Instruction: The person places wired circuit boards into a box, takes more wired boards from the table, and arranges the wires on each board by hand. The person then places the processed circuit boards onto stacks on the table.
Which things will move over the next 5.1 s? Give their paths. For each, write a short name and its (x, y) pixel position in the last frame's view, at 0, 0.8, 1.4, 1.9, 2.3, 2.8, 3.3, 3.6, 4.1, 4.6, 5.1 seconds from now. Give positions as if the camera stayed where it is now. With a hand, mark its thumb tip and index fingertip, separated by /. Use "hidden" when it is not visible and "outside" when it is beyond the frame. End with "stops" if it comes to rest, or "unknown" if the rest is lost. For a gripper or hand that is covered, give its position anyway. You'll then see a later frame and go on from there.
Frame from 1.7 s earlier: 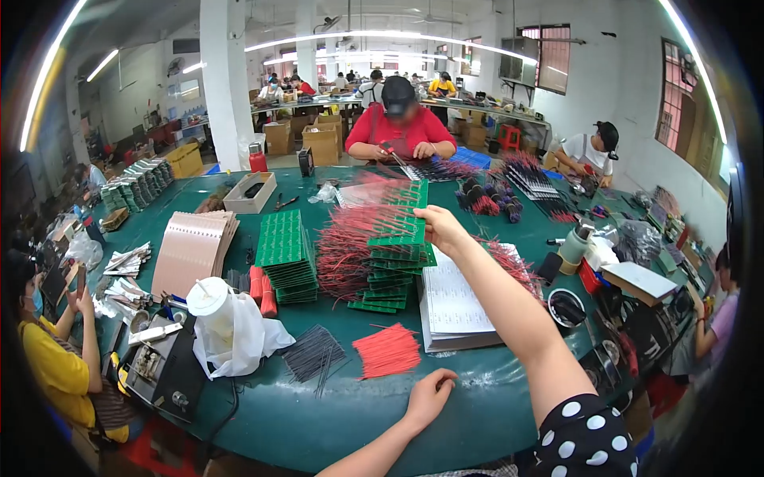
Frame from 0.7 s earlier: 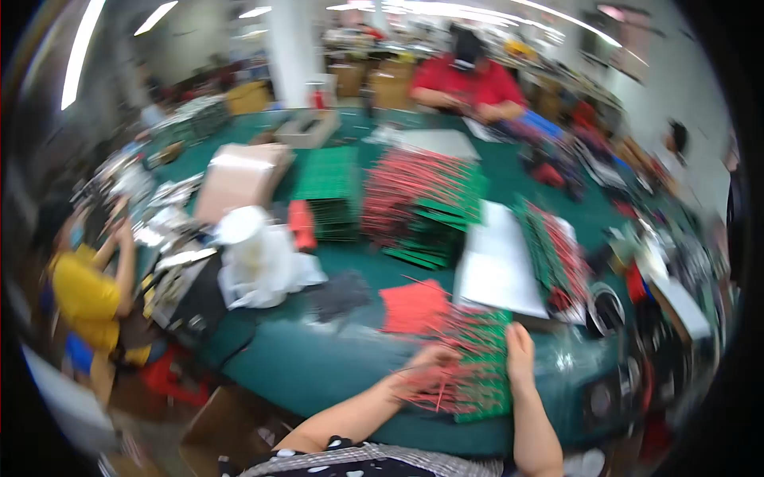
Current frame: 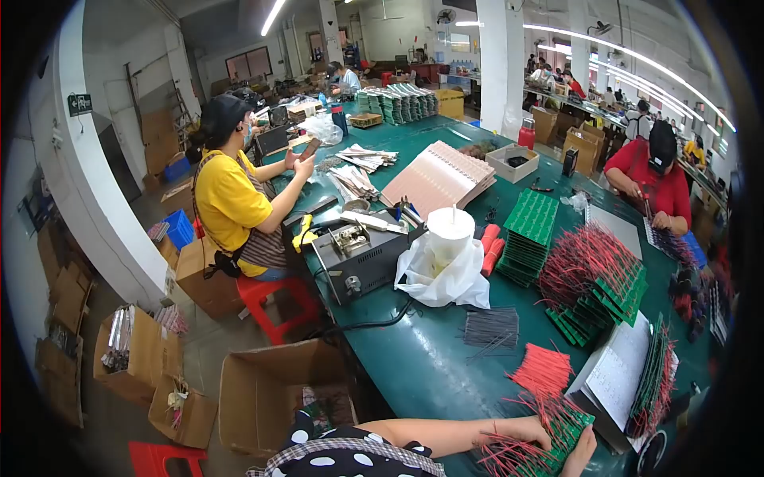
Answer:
green circuit board panel with red wires: (554, 444) (545, 457) (543, 463) (547, 465) (557, 432) (552, 433) (546, 379) (542, 476) outside outside outside
narrow green circuit strip with wires: hidden hidden hidden hidden hidden (609, 426) (596, 475) (626, 447) stops
left hand: (546, 449)/(551, 444) (545, 449)/(544, 446) (543, 459)/(555, 449) (544, 459)/(559, 446) (552, 433)/(559, 424) (548, 434)/(555, 428) (554, 367)/(561, 350) (545, 476)/(554, 466) (545, 474)/(556, 465) outside outside
right hand: (588, 429)/(578, 426) (592, 427)/(574, 422) (597, 425)/(575, 435) (602, 424)/(577, 434) (583, 426)/(564, 438) (588, 427)/(564, 430) outside (583, 454)/(569, 458) (585, 450)/(568, 447) (591, 449)/(569, 462) (590, 451)/(565, 471)

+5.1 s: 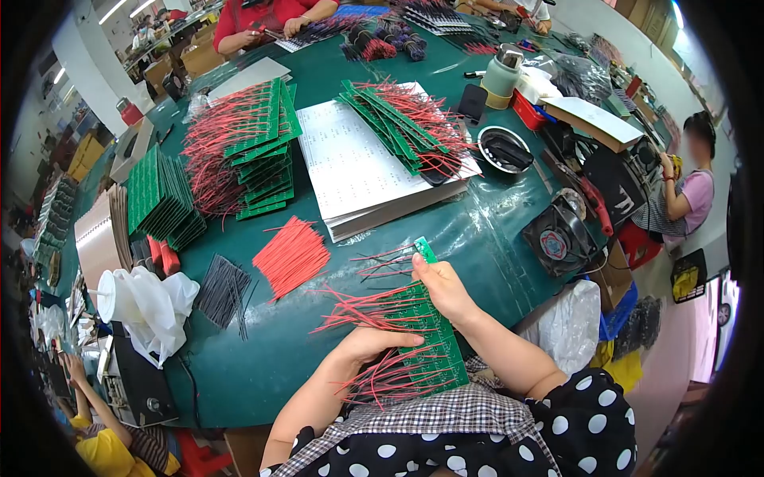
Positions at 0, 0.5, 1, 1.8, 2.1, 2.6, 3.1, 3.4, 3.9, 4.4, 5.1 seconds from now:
green circuit board panel with red wires: (426, 339) (428, 339) (397, 307) (413, 313) (435, 279) (430, 302) (424, 318) (422, 348) (416, 351) stops
left hand: (419, 342)/(422, 319) (423, 340)/(426, 318) (384, 304)/(383, 285) (413, 322)/(415, 302) (393, 301)/(405, 281) (382, 323)/(409, 314) (432, 361)/(426, 323) (443, 385)/(436, 359) (432, 381)/(427, 358) (437, 385)/(431, 362) (428, 390)/(425, 360)
right hand: (416, 255)/(427, 290) (425, 256)/(432, 292) (410, 287)/(414, 301) (427, 284)/(402, 304) (456, 252)/(427, 269) (452, 274)/(425, 294) (438, 297)/(421, 318) (443, 325)/(418, 348) (440, 329)/(411, 347) (430, 322)/(423, 346) (436, 399)/(444, 403)

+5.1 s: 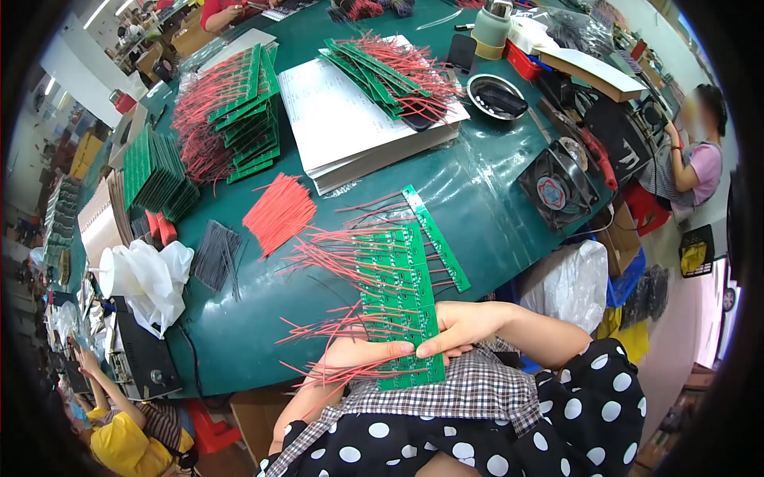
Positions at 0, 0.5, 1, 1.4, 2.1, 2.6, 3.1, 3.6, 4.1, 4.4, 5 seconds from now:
green circuit board panel with red wires: (400, 305) (396, 309) (386, 296) (391, 306) (281, 290) (388, 287) (388, 292) (403, 311) (410, 321) (409, 324) (399, 316)
left hand: (411, 346)/(409, 312) (409, 347)/(406, 321) (415, 337)/(412, 315) (413, 341)/(414, 323) (304, 306)/(296, 295) (413, 330)/(409, 303) (371, 272)/(372, 256) (393, 278)/(384, 256) (399, 289)/(393, 270) (396, 298)/(393, 279) (386, 323)/(385, 292)
right hand: (420, 356)/(431, 362) (418, 323)/(430, 343) (404, 269)/(389, 290) (410, 273)/(382, 292) (431, 211)/(442, 231) (396, 261)/(387, 279) (393, 267)/(405, 286) (393, 237)/(395, 250) (391, 235)/(406, 270) (393, 240)/(400, 278) (399, 292)/(408, 299)

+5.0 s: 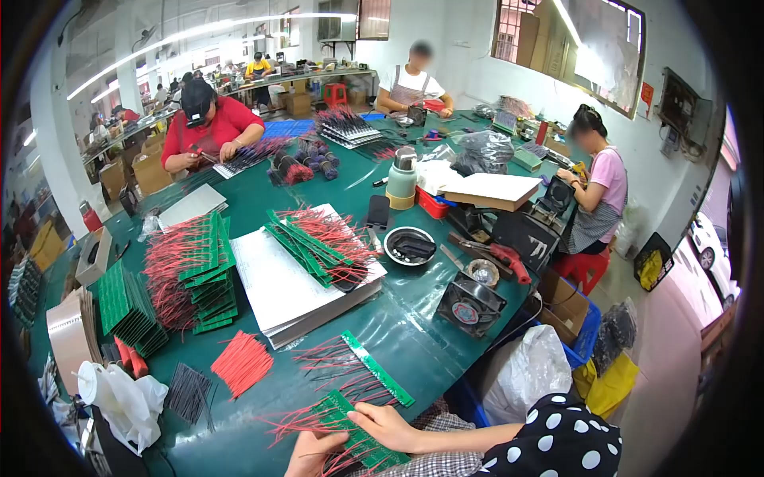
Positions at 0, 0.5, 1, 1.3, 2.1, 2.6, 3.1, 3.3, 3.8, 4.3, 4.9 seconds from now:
green circuit board panel with red wires: (356, 432) (353, 433) (357, 434) (358, 436) (336, 395) (346, 400) (346, 411) (349, 411) (346, 411) (342, 415) (335, 425)
left hand: (346, 438)/(341, 417) (348, 437)/(347, 428) (352, 437)/(350, 420) (354, 437)/(356, 423) (360, 453)/(356, 430) (371, 441)/(372, 432) (377, 446)/(375, 434) (376, 446)/(370, 435) (372, 444)/(375, 439) (362, 448)/(373, 448) (357, 447)/(373, 448)
right hand: (350, 414)/(360, 419) (341, 413)/(354, 426) (349, 409)/(336, 427) (354, 409)/(340, 430) (363, 404)/(357, 419) (360, 405)/(358, 420) (363, 410)/(359, 426) (362, 415)/(360, 427) (364, 420)/(365, 438) (363, 427)/(359, 445) (369, 421)/(361, 441)

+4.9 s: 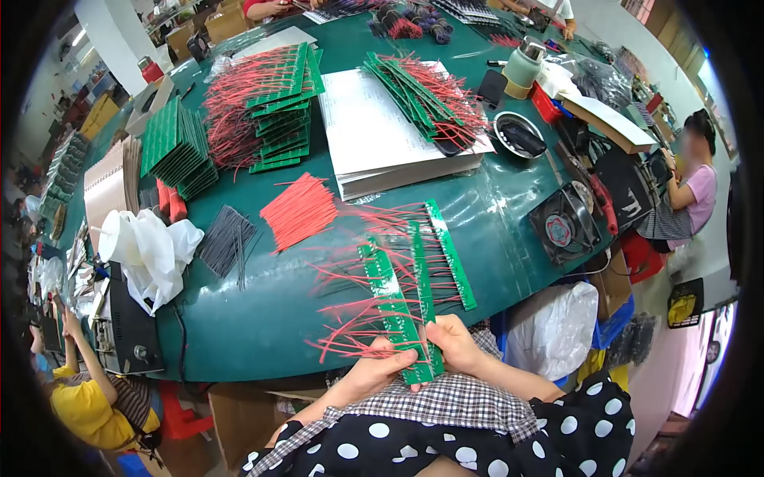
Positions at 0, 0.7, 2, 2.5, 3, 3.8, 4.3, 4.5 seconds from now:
green circuit board panel with red wires: (394, 312) (300, 280) (410, 321) (414, 327) (414, 327) (415, 326) (415, 302) (416, 307)
narrow green circuit strip with wires: (425, 293) (450, 252) (440, 245) stops
left hand: (409, 348)/(425, 353) (359, 327)/(357, 319) (406, 294)/(403, 291) (408, 296)/(408, 285) (405, 300)/(406, 293) (400, 294)/(406, 283) (399, 307)/(407, 292) (400, 314)/(410, 303)
right hand: (435, 319)/(415, 342) (468, 276)/(488, 279) (400, 279)/(402, 292) (400, 257)/(392, 279) (397, 254)/(403, 284) (406, 255)/(406, 288) (416, 274)/(404, 294) (413, 280)/(406, 297)

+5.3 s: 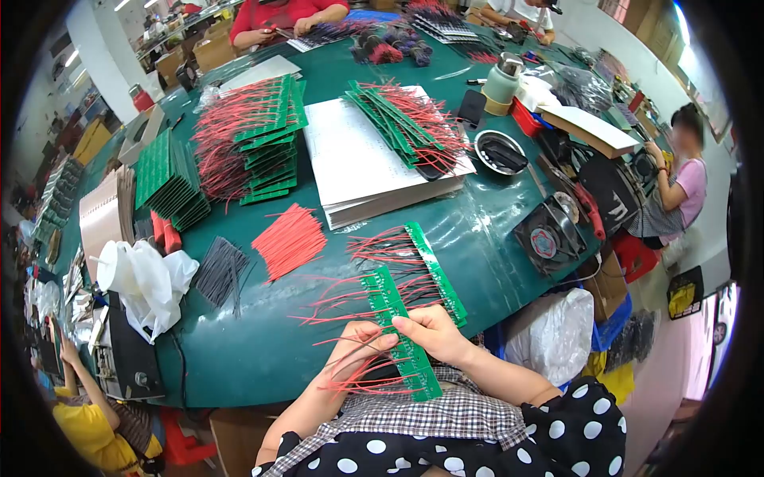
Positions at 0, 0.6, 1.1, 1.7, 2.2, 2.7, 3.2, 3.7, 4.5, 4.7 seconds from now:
green circuit board panel with red wires: (401, 334) (389, 326) (384, 298) (394, 297) (395, 312) (409, 342) (397, 266) (387, 272) (392, 299) (393, 296)
left hand: (395, 340)/(402, 338) (392, 348)/(395, 346) (392, 344)/(395, 334) (398, 332)/(393, 325) (399, 339)/(398, 329) (398, 336)/(406, 332) (382, 322)/(391, 311) (394, 320)/(393, 317) (398, 342)/(396, 338) (401, 338)/(402, 336)
right hand: (396, 326)/(402, 342) (398, 323)/(404, 330) (404, 300)/(401, 304) (406, 310)/(413, 315) (404, 335)/(415, 346) (409, 328)/(414, 354) (413, 309)/(400, 318) (402, 316)/(391, 314) (410, 342)/(400, 352) (409, 335)/(412, 344)

